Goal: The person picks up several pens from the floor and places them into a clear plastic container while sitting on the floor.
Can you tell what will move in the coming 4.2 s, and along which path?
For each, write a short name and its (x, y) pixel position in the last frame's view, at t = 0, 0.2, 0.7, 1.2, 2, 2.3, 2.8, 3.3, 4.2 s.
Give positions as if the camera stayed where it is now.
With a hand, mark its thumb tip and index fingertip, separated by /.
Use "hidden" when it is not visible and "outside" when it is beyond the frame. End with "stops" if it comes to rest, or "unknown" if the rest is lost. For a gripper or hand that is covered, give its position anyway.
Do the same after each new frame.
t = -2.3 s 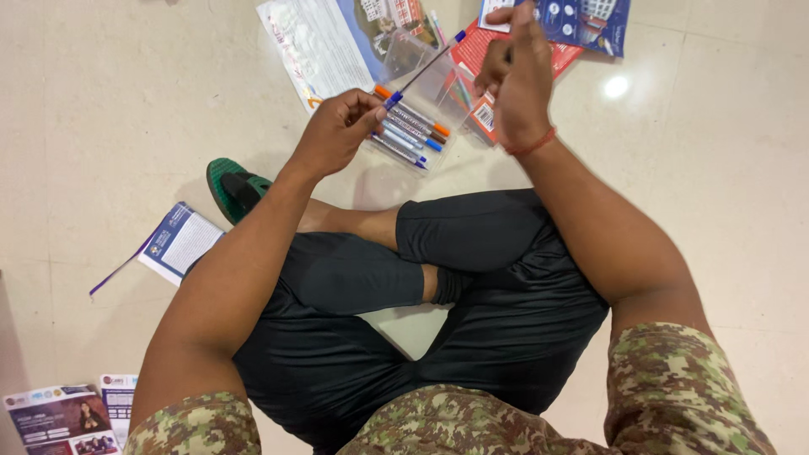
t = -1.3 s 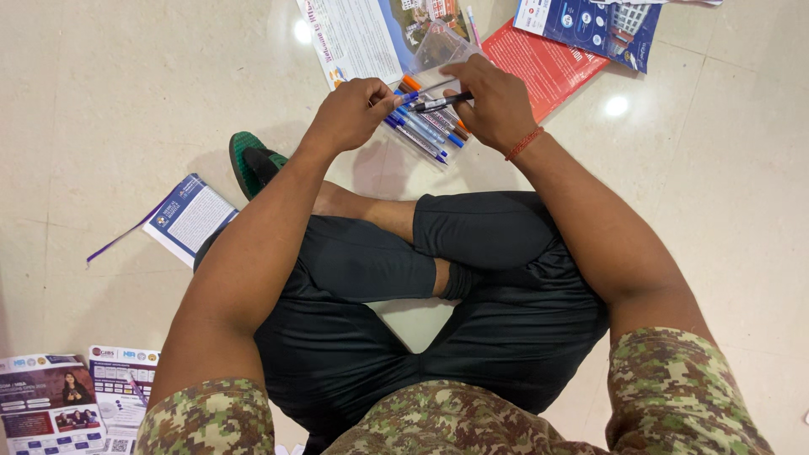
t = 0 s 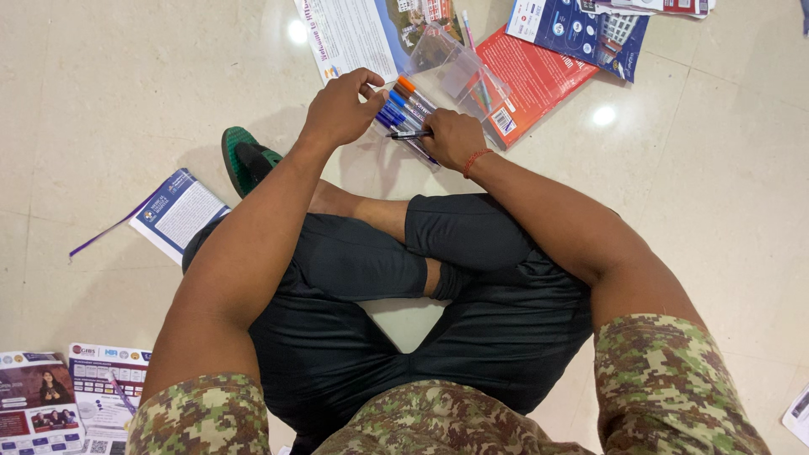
black pen: (416, 134) (415, 134) (423, 100) (422, 110) (418, 119) stops
right hand: (424, 137)/(428, 136) (424, 138)/(427, 136) (428, 111)/(429, 111) (426, 125)/(428, 114) (422, 110)/(425, 94) (501, 151)/(503, 154) (788, 366)/(729, 390) (761, 379)/(726, 371) (765, 378)/(740, 366)

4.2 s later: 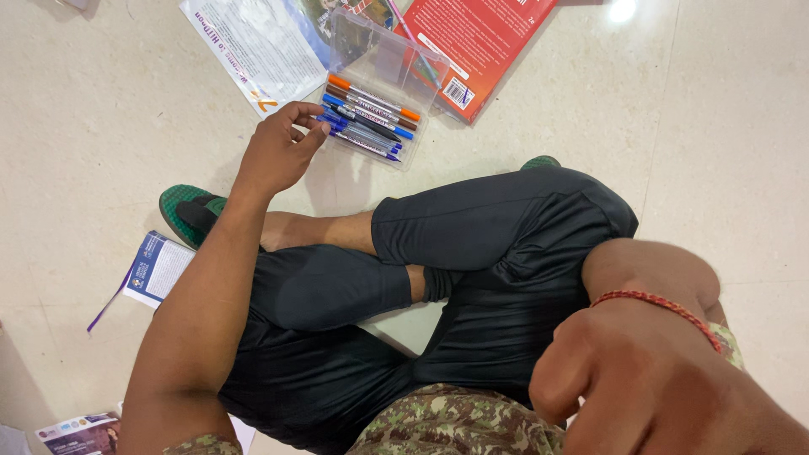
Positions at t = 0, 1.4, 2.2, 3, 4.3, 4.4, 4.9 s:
clear plastic pen case: (374, 105) (361, 121) (359, 118) (340, 103) (286, 55) stops
left hand: (327, 127)/(320, 115) (327, 139)/(319, 122) (332, 130)/(320, 117) (315, 99)/(303, 101) (232, 59)/(242, 57) (233, 60)/(240, 56) (252, 70)/(260, 60)
right hand: outside/(709, 436) (372, 147)/(366, 104) (381, 159)/(357, 97) (377, 159)/(347, 65) (346, 67)/(345, 80) (346, 65)/(346, 79) (354, 56)/(353, 75)

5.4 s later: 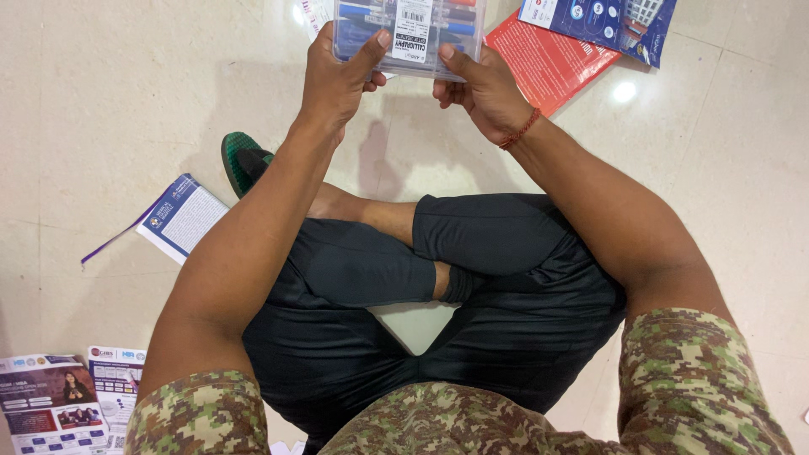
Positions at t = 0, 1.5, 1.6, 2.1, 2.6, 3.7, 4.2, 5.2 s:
clear plastic pen case: (408, 32) (423, 30) (422, 29) (420, 18) (386, 19) (407, 37) (411, 43) (398, 36)
left hand: (388, 35)/(374, 37) (393, 56)/(375, 19) (392, 55)/(374, 16) (375, 45)/(367, 3) (340, 29)/outside (402, 66)/outside (413, 80)/outside (378, 52)/outside
right hand: (447, 46)/(434, 55) (472, 32)/(451, 50) (471, 31)/(450, 51) (487, 17)/(460, 47) (502, 1)/(494, 8) (442, 93)/(449, 32) (446, 106)/(457, 32) (435, 89)/(450, 30)

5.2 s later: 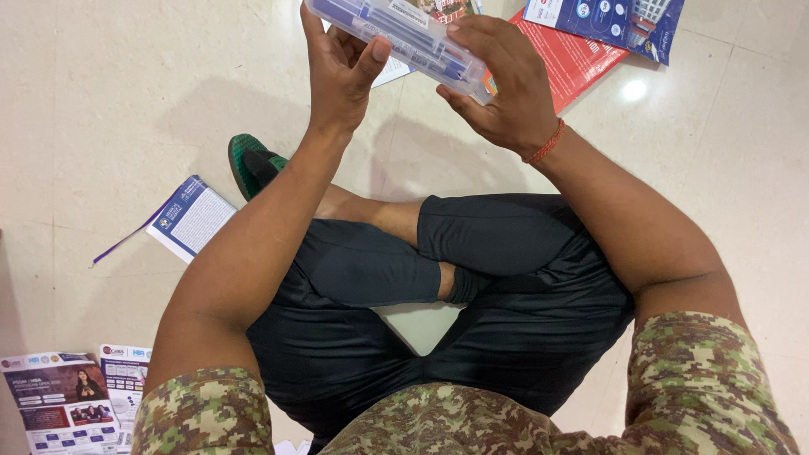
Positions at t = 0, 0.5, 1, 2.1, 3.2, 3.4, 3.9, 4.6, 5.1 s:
clear plastic pen case: (402, 38) (405, 31) (394, 40) (425, 51) (411, 69) (413, 65) (610, 3) (686, 96) (673, 101)
left hand: (382, 54)/outside (354, 25)/(369, 9) (339, 28)/outside (347, 12)/(351, 22) (366, 31)/(377, 39) (366, 23)/(376, 30) (366, 20)/(362, 18) (390, 58)/(383, 47) (388, 62)/(380, 53)
right hand: (439, 90)/(453, 32) (451, 73)/(454, 37) (425, 111)/(434, 35) (492, 34)/(458, 26) (424, 131)/(431, 37) (427, 119)/(429, 26) (571, 24)/outside (642, 111)/(721, 100) (627, 118)/(704, 100)

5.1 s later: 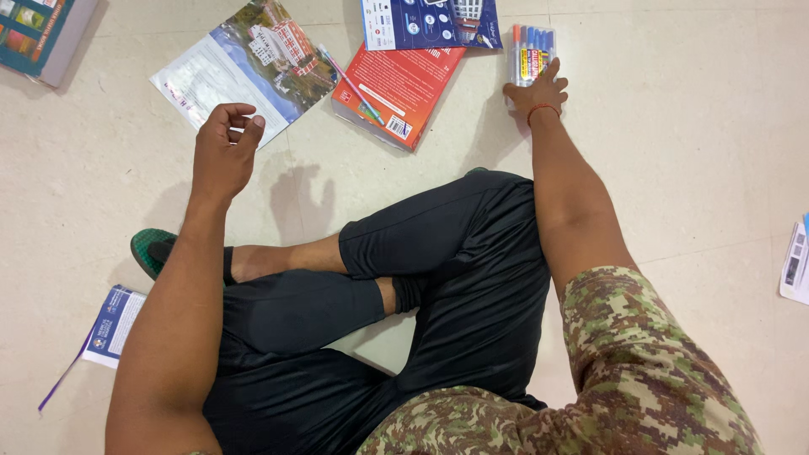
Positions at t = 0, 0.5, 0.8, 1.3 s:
left hand: (262, 119)/(254, 114) (268, 122)/(260, 117) (273, 126)/(264, 119) (277, 125)/(267, 119)
right hand: (506, 94)/(560, 59) (504, 81)/(568, 62) (493, 43)/(538, 15) (338, 85)/(357, 70)

